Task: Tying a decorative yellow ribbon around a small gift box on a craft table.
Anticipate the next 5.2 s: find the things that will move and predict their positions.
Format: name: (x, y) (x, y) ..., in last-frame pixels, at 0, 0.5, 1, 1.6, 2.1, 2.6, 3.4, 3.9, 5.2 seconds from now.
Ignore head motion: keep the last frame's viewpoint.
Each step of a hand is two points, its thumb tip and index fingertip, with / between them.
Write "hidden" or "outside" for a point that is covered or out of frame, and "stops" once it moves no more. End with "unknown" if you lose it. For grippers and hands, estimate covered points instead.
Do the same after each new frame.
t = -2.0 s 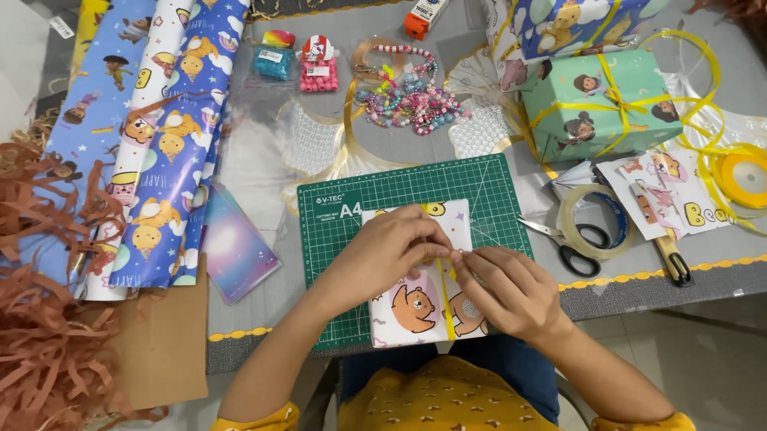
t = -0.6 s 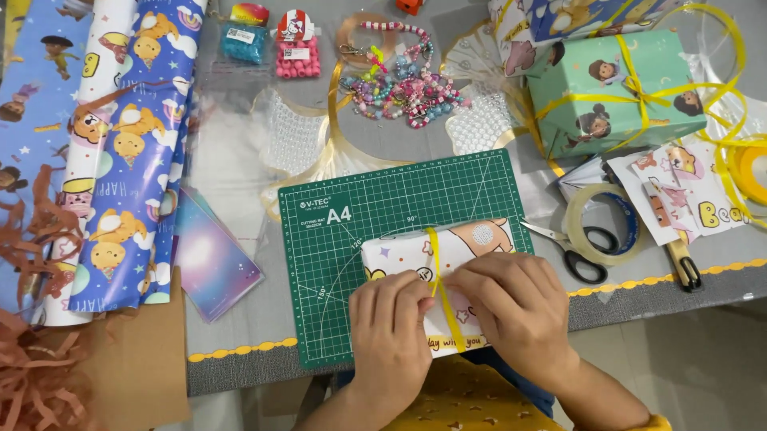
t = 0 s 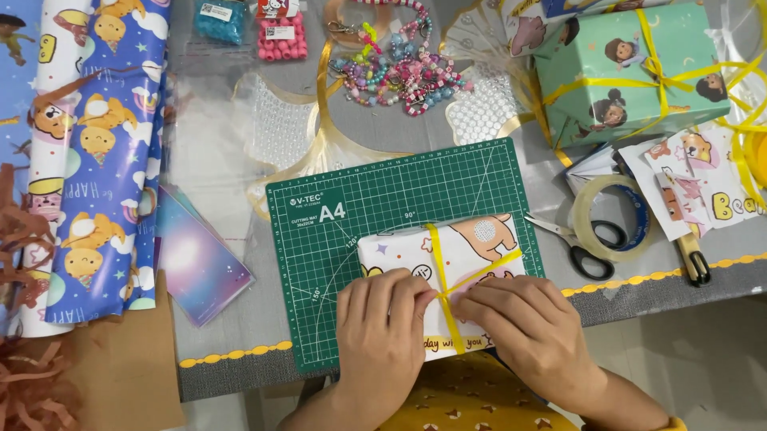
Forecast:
left hand: (432, 289)/(423, 288) (415, 283)/(417, 292) (414, 281)/(414, 293) (415, 275)/(411, 288) (409, 302)/(404, 309) (405, 281)/(415, 279) (432, 303)/(428, 298) (428, 305)/(439, 301) (432, 307)/(424, 314)
right hand: (472, 308)/(459, 302) (463, 325)/(454, 316) (468, 329)/(458, 323) (469, 319)/(469, 325) (463, 319)/(457, 315) (470, 322)/(456, 319) (472, 321)/(463, 325) (470, 323)/(464, 323) (463, 337)/(464, 330)

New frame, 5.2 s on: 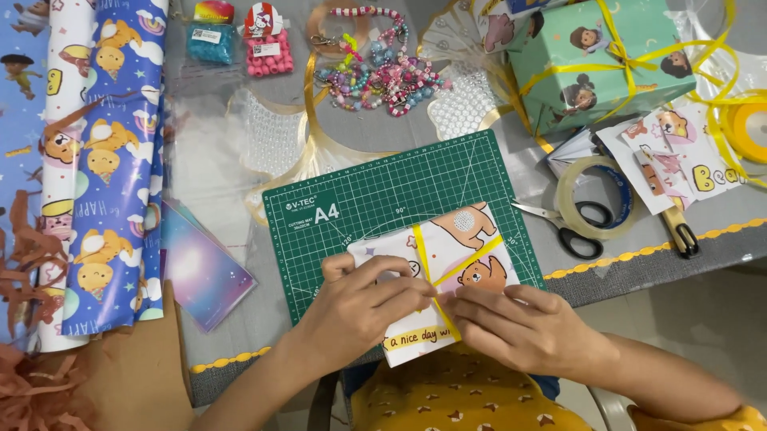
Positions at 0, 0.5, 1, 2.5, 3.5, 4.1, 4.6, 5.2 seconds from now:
left hand: (427, 291)/(420, 299) (432, 284)/(408, 311) (418, 283)/(417, 302) (421, 287)/(422, 299) (430, 286)/(418, 294) (430, 286)/(407, 278) (431, 287)/(405, 283) (431, 290)/(409, 292)
right hand: (460, 319)/(460, 313) (499, 258)/(492, 265) (471, 303)/(460, 292) (450, 297)/(448, 275) (450, 303)/(482, 301) (461, 282)/(490, 296) (452, 303)/(464, 308) (446, 294)/(480, 296)

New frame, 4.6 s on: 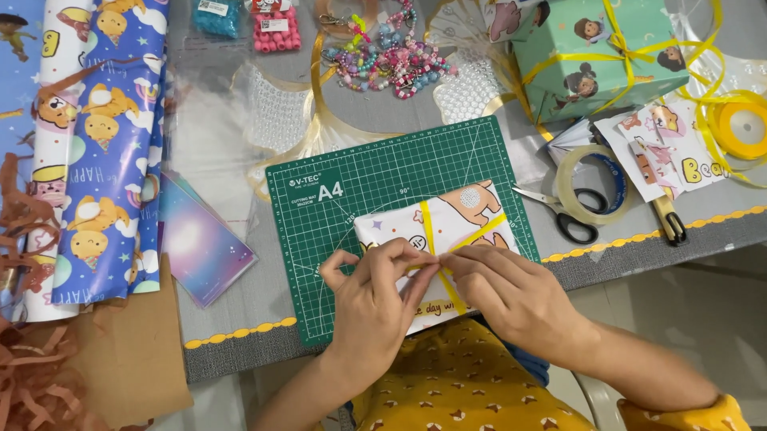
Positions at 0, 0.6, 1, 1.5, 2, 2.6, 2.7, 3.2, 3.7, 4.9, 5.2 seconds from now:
left hand: (435, 263)/(411, 257) (435, 266)/(415, 266) (437, 269)/(422, 261) (435, 260)/(432, 259) (434, 265)/(431, 261) (436, 263)/(429, 263) (435, 262)/(428, 263) (432, 259)/(426, 265) (432, 257)/(429, 264) (435, 264)/(436, 260) (436, 264)/(437, 259)
right hand: (457, 278)/(468, 283) (449, 272)/(484, 273) (450, 261)/(478, 298) (444, 267)/(476, 307) (447, 268)/(477, 309) (444, 269)/(473, 308) (445, 269)/(473, 309) (448, 286)/(459, 304) (445, 290)/(464, 309) (470, 267)/(476, 261) (458, 265)/(465, 261)

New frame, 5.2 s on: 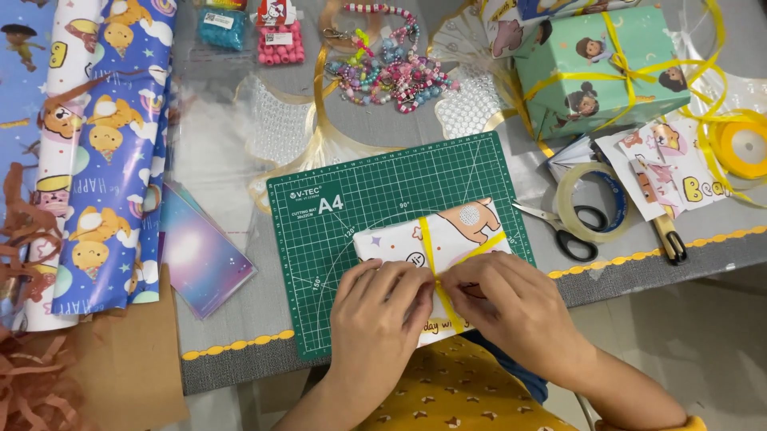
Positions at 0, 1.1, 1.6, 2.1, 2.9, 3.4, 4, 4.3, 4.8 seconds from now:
left hand: (429, 283)/(430, 278) (427, 282)/(428, 278) (429, 281)/(425, 277) (432, 278)/(430, 273) (391, 278)/(422, 285) (409, 273)/(421, 295) (419, 277)/(423, 287) (422, 279)/(424, 288) (428, 277)/(422, 290)
right hand: (450, 284)/(458, 281) (461, 286)/(452, 279) (468, 285)/(448, 274) (469, 294)/(445, 275) (462, 320)/(449, 293) (472, 299)/(455, 281) (478, 288)/(468, 282) (453, 271)/(461, 270) (449, 272)/(444, 265)

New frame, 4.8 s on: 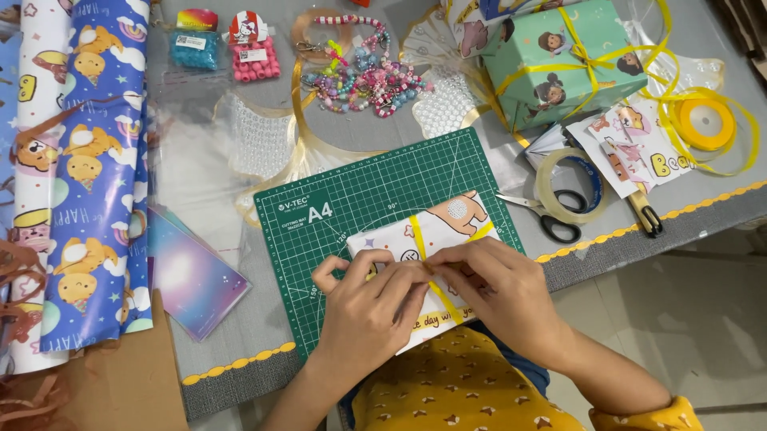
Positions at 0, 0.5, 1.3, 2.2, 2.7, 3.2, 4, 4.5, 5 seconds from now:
left hand: (423, 274)/(419, 287) (424, 275)/(420, 285) (420, 272)/(418, 276) (428, 279)/(412, 275) (426, 276)/(402, 263) (428, 275)/(397, 260) (428, 277)/(401, 268) (425, 275)/(406, 280) (425, 278)/(428, 274)
right hand: (443, 268)/(437, 261) (444, 278)/(441, 264) (447, 281)/(466, 279) (440, 285)/(471, 270) (456, 272)/(481, 276) (454, 294)/(466, 297) (444, 283)/(477, 274) (442, 277)/(473, 304) (438, 282)/(472, 317)

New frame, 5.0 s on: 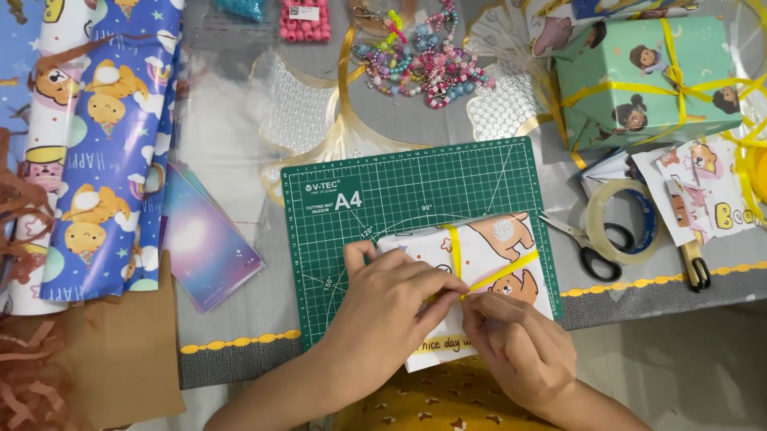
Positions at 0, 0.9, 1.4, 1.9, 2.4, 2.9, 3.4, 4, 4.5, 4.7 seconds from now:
left hand: (457, 295)/(461, 291) (463, 297)/(453, 301) (449, 292)/(456, 269) (459, 302)/(462, 263) (460, 298)/(455, 260) (450, 289)/(443, 259) (456, 299)/(453, 281) (458, 295)/(457, 296) (455, 297)/(453, 300) (454, 298)/(453, 302)
right hand: (469, 301)/(502, 348) (463, 304)/(507, 354) (467, 304)/(507, 355) (465, 310)/(506, 356) (464, 307)/(507, 355) (462, 308)/(503, 351) (479, 305)/(507, 321) (511, 301)/(515, 290) (498, 303)/(481, 295) (499, 302)/(487, 292)

